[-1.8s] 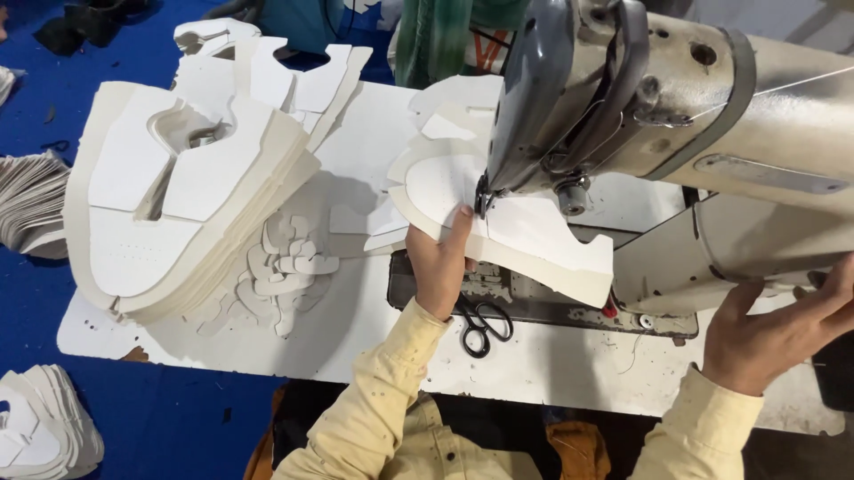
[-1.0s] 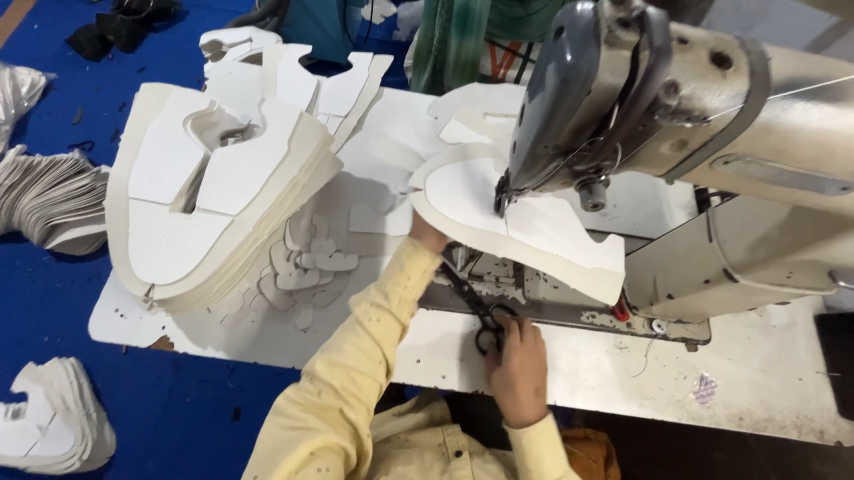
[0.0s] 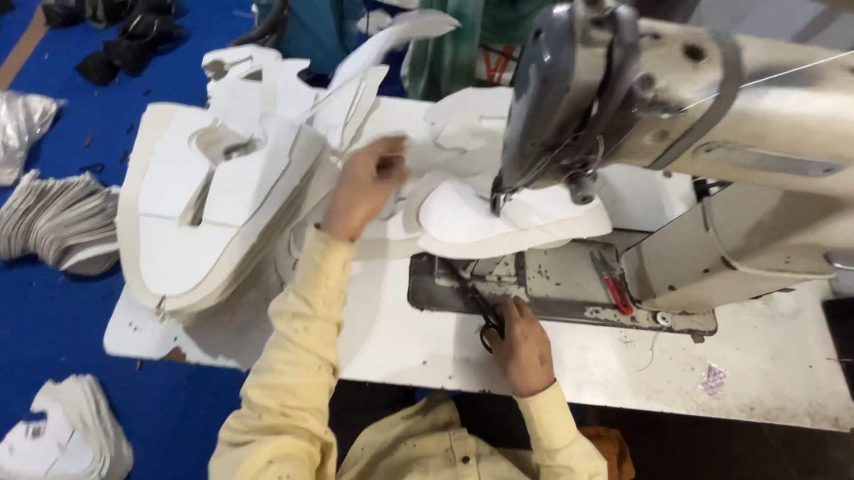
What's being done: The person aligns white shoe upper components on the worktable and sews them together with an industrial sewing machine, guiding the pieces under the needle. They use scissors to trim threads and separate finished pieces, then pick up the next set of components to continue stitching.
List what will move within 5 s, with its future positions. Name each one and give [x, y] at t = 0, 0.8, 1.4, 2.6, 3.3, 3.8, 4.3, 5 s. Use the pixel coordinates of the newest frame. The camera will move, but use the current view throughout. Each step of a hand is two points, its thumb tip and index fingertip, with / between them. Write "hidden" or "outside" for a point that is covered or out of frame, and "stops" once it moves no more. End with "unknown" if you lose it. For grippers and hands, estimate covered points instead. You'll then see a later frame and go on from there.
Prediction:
white shoe upper: [491, 217] [498, 240] [473, 230] [484, 235] [480, 235] [484, 228] [486, 247] [459, 221]
left hand: [395, 157]/[396, 140] [488, 236]/[474, 229] [466, 226]/[458, 212] [476, 232]/[467, 226] [476, 237]/[467, 227] [483, 216]/[473, 211] [488, 233]/[473, 216] [447, 203]/[458, 185]
right hand: [486, 330]/[501, 312] [548, 288]/[555, 239] [486, 268]/[502, 231] [528, 218]/[523, 194] [504, 256]/[513, 225] [505, 233]/[517, 202] [515, 209]/[515, 194] [504, 225]/[512, 200]

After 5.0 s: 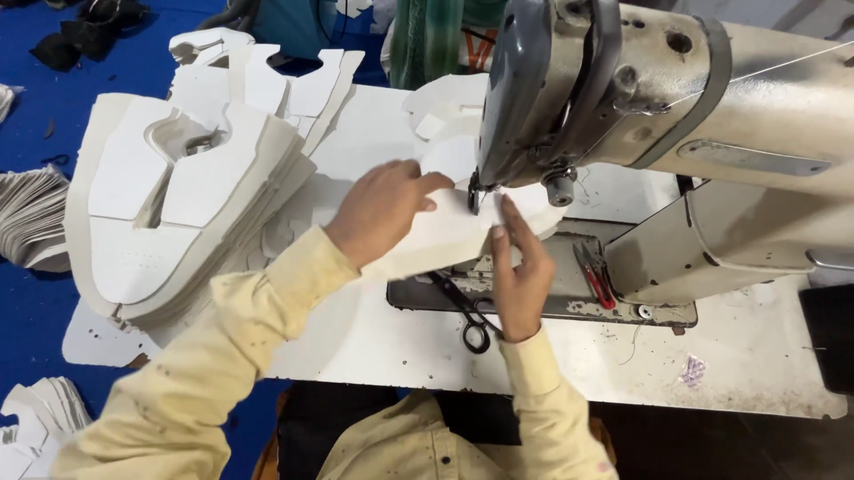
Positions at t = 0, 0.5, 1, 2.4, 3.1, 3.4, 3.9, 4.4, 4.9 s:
white shoe upper: [447, 224] [449, 192] [438, 211] stops
white shoe upper: [171, 211] [171, 211] [171, 211] [171, 211] [306, 286] [452, 338] [457, 326] [460, 325] [456, 315]
small white U-shaped tab: hidden hidden hidden hidden hidden hidden [318, 277] [345, 314] [458, 353]
left hand: [435, 205]/[446, 185] [444, 174]/[457, 149] [433, 327]/[429, 318] [243, 211]/[157, 191] [258, 351]/[233, 307] [422, 358]/[412, 340] [327, 289]/[310, 269] [339, 312]/[346, 302] [441, 355]/[444, 346]
right hand: [495, 226]/[503, 199] [512, 208]/[518, 187] [820, 392]/[839, 353] [688, 419]/[689, 406] [408, 438]/[390, 411] [498, 390]/[498, 364] [496, 369]/[485, 355] [487, 358]/[484, 338] [489, 340]/[478, 330]

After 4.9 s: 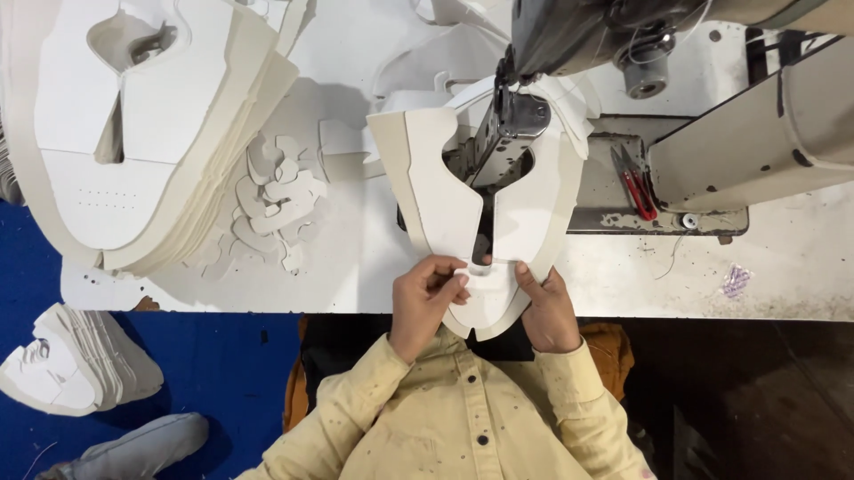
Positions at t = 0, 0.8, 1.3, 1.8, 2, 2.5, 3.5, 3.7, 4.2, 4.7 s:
small white U-shaped tab: [483, 276] [490, 285] [481, 288] [480, 289] [480, 288] [481, 290] [476, 299] [474, 304] [479, 314] [480, 323]
left hand: [464, 278]/[467, 269] [426, 275]/[420, 265] [461, 286]/[459, 267] [460, 285]/[460, 270] [459, 285]/[459, 268] [460, 285]/[457, 266] [455, 291]/[462, 270] [454, 293]/[462, 273] [455, 301]/[463, 277] [459, 306]/[463, 273]
right hand: [519, 261]/[505, 250] [512, 279]/[510, 259] [500, 283]/[501, 262] [500, 285]/[503, 262] [500, 286]/[501, 263] [501, 287]/[504, 265] [528, 307]/[544, 273] [528, 303]/[546, 275] [551, 275]/[513, 265] [552, 270]/[510, 257]

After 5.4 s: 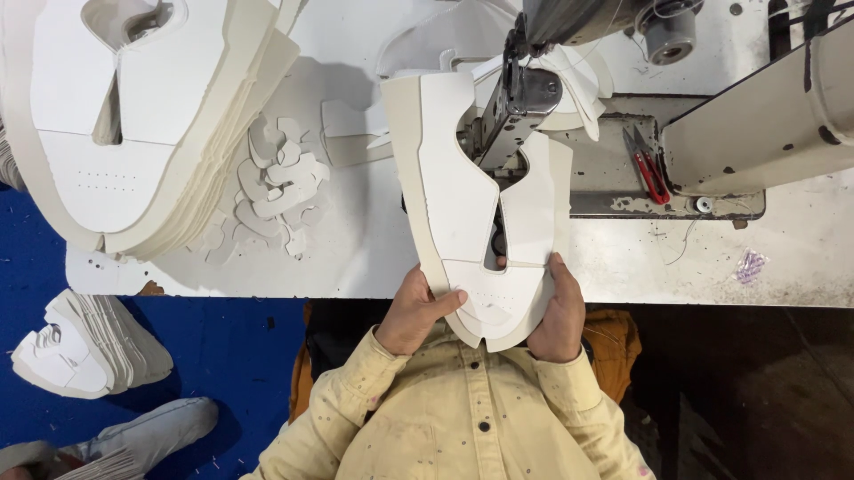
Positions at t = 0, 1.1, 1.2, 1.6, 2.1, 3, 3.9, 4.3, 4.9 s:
white shoe upper: [490, 236] [488, 234] [488, 234] [482, 231] [461, 203] [448, 200] stops
small white U-shaped tab: [487, 312] [485, 310] [484, 310] [358, 240] hidden hidden hidden hidden hidden
red thread snips: [647, 168] [647, 168] [647, 168] [647, 168] [647, 168] [622, 197] [478, 215] [485, 244] [486, 241]
left hand: [465, 295]/[464, 258] [465, 292]/[437, 243] [464, 296]/[466, 268] [355, 251]/[345, 242] [437, 281]/[423, 247] [430, 272]/[424, 244] [435, 263]/[426, 260] [439, 267]/[438, 259] [446, 275]/[433, 252]
right hand: [557, 257]/[521, 243] [556, 256]/[519, 243] [556, 258]/[517, 244] [542, 262]/[516, 247] [521, 271]/[502, 263] [629, 202]/[621, 204] [479, 219]/[486, 226] [459, 259]/[494, 244] [455, 259]/[495, 241]

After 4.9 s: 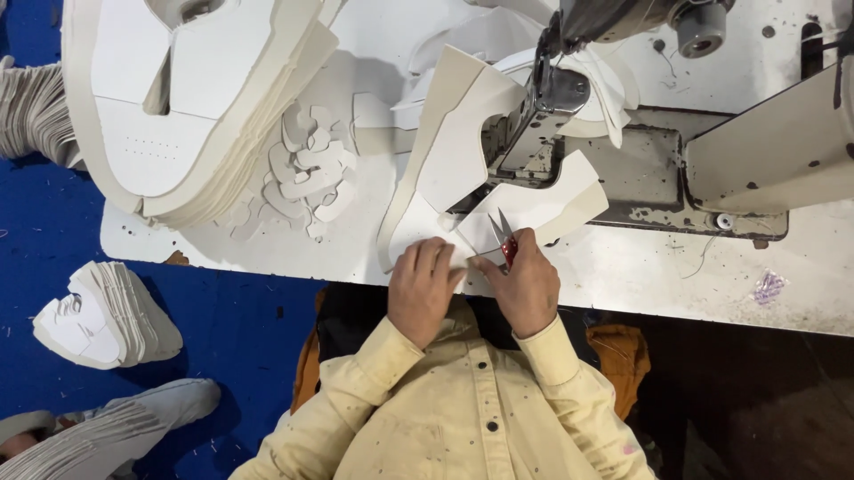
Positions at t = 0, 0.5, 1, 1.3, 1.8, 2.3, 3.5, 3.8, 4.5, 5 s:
red thread snips: [506, 240] [497, 242] [494, 244] [494, 230] [467, 242] [463, 240] [453, 248] [451, 247] [464, 256] [488, 247]
left hand: [462, 273]/[452, 249] [441, 259]/[434, 251] [453, 263]/[443, 234] [440, 248]/[436, 243] [439, 249]/[435, 242] [440, 254]/[438, 242] [425, 243]/[418, 243] [424, 246]/[415, 247] [439, 272]/[424, 246] [447, 263]/[440, 249]
right hand: [471, 260]/[512, 244] [468, 263]/[509, 247] [474, 261]/[508, 249] [495, 242]/[505, 230] [471, 258]/[494, 247] [468, 251]/[488, 244] [457, 257]/[477, 255] [454, 254]/[476, 255] [468, 266]/[483, 258] [488, 264]/[507, 256]

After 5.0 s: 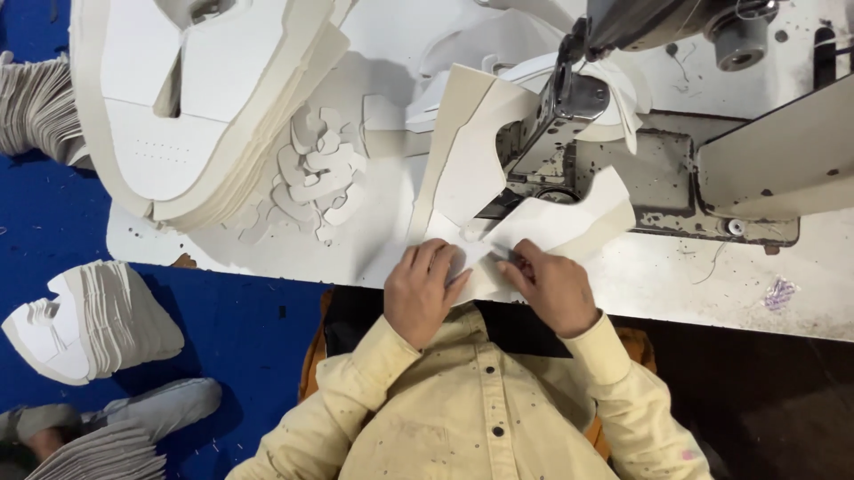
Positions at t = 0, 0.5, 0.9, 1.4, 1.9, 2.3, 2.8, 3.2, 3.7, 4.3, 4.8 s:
white shoe upper: [491, 208] [488, 202] [489, 200] [492, 201] [491, 204] [487, 213] [486, 215] [486, 214] [484, 215] [487, 227] [485, 229]
red thread snips: [502, 252] [482, 249] [480, 249] [487, 248] [475, 243] [504, 249] [483, 262] [482, 260] [481, 263] [559, 243] [627, 232]
left hand: [460, 268]/[453, 253] [448, 257]/[445, 247] [451, 258]/[447, 250] [438, 248]/[435, 247] [437, 252]/[439, 240] [458, 253]/[444, 239] [445, 243]/[441, 247] [451, 253]/[446, 247] [461, 266]/[458, 256] [397, 239]/[414, 237] [426, 290]/[414, 242]
right hand: [499, 269]/[518, 260] [476, 259]/[500, 258] [475, 256]/[495, 254] [482, 258]/[503, 260] [476, 251]/[476, 253] [500, 257]/[503, 266] [479, 273]/[499, 271] [481, 269]/[498, 272] [479, 269]/[497, 271] [554, 254]/[560, 246] [527, 314]/[522, 338]

